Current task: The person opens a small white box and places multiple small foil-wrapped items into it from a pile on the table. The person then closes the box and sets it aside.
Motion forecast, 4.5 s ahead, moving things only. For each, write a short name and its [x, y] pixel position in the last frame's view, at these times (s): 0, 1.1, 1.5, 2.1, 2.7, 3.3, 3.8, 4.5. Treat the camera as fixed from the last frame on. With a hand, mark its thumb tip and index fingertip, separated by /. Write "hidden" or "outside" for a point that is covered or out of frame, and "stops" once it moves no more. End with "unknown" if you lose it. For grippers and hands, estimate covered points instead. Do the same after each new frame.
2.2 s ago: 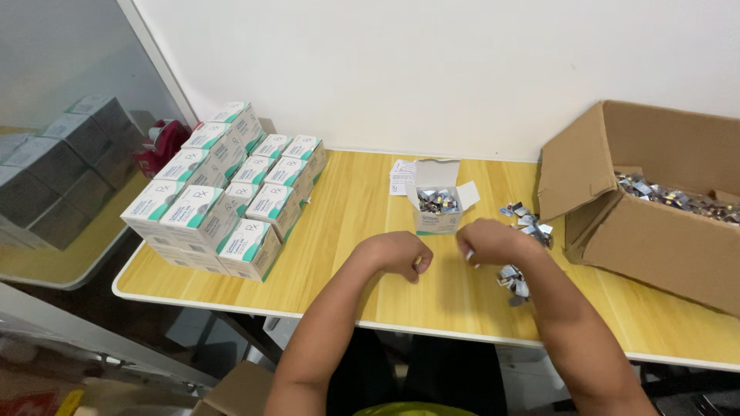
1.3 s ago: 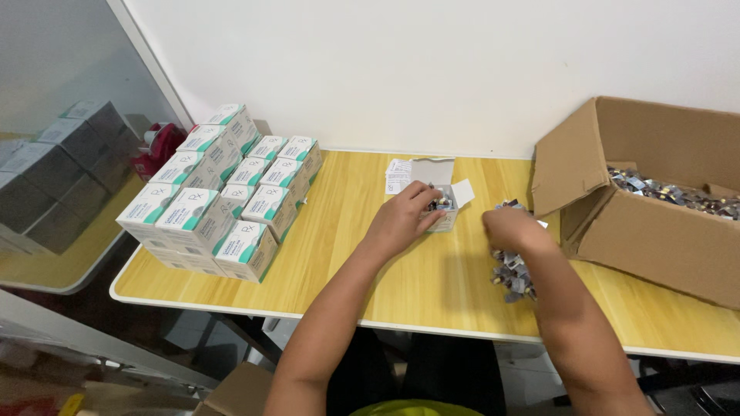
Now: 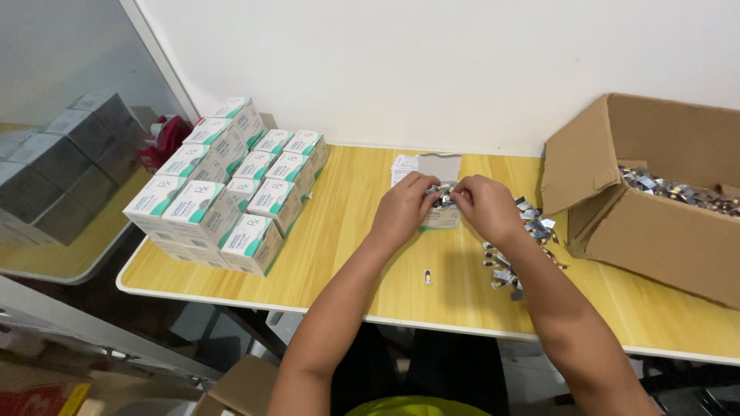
left hand: [439, 192]/[437, 185] [487, 272]/[492, 257] [454, 274]/[456, 266] [437, 193]/[435, 184] [448, 274]/[440, 262] [432, 192]/[429, 189] [504, 283]/[499, 275] [415, 177]/[404, 177]
right hand: [452, 197]/[459, 193] [491, 235]/[484, 230] [467, 253]/[465, 248] [463, 190]/[465, 178] [467, 273]/[467, 256] [488, 223]/[492, 218] [499, 251]/[499, 248] [485, 179]/[496, 171]

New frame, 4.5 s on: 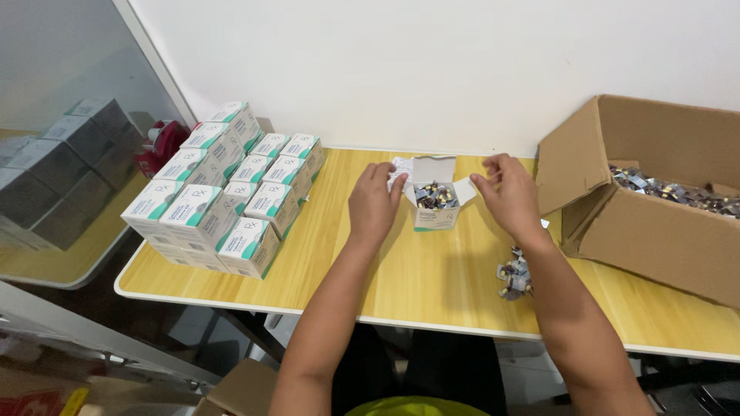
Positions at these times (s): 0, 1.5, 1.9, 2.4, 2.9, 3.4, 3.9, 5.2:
left hand: [404, 177]/[394, 176] [409, 187]/[407, 207] [423, 193]/[417, 188] [417, 183]/[409, 169] [501, 287]/[510, 272] [469, 262]/[467, 257] [449, 241]/[454, 233] [417, 214]/[414, 209]
right hand: [474, 178]/[485, 169] [468, 192]/[467, 208] [464, 184]/[463, 190] [458, 187]/[461, 183] [505, 252]/[502, 240] [512, 225]/[516, 200] [467, 233]/[466, 227] [450, 205]/[448, 200]

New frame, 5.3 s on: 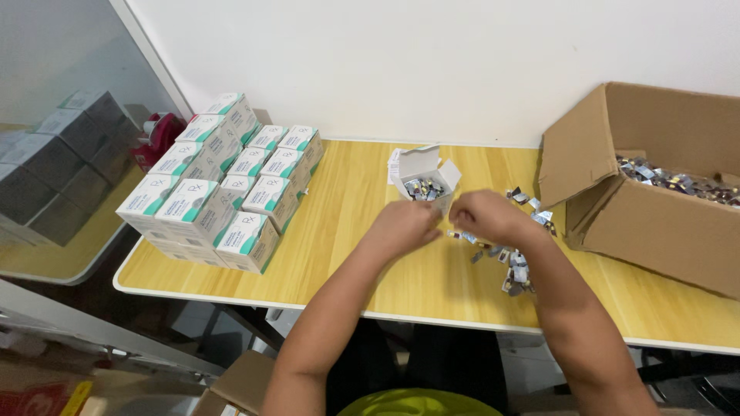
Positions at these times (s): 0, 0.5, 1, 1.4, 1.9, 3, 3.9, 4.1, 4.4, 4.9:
small foil-wrapped packet: [467, 237] [467, 237] [464, 236] [462, 171] hidden hidden hidden hidden hidden hidden
left hand: [433, 231]/[427, 222] [432, 195]/[433, 184] [459, 240]/[458, 226] [476, 260]/[473, 244] [437, 193]/[435, 185] [468, 244]/[477, 242] [419, 207]/[397, 164] [405, 175]/[404, 155] [419, 190]/[424, 175] [414, 192]/[429, 185]
right hand: [459, 221]/[454, 214] [448, 184]/[449, 173] [468, 238]/[467, 228] [466, 179]/[470, 169] [483, 248]/[484, 241] [497, 237]/[497, 235] [458, 173]/[447, 176] [444, 190]/[449, 178] [444, 192]/[449, 163] [441, 203]/[439, 196]

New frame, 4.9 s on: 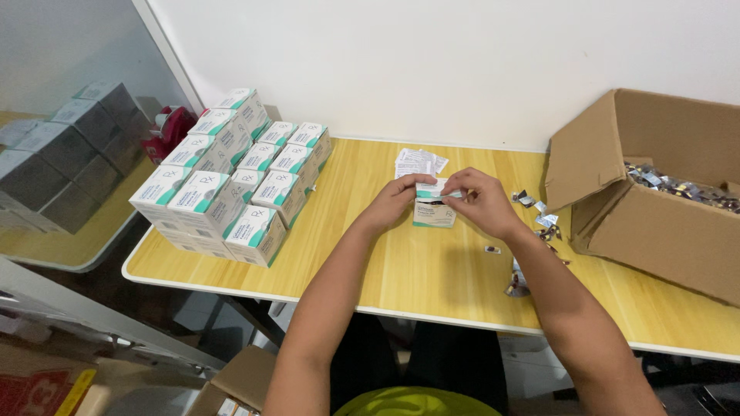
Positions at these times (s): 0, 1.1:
small white and teal box: [434, 202] [279, 116]
left hand: [419, 190]/[435, 183] [279, 133]/[267, 93]
right hand: [446, 201]/[445, 194] [456, 192]/[461, 164]

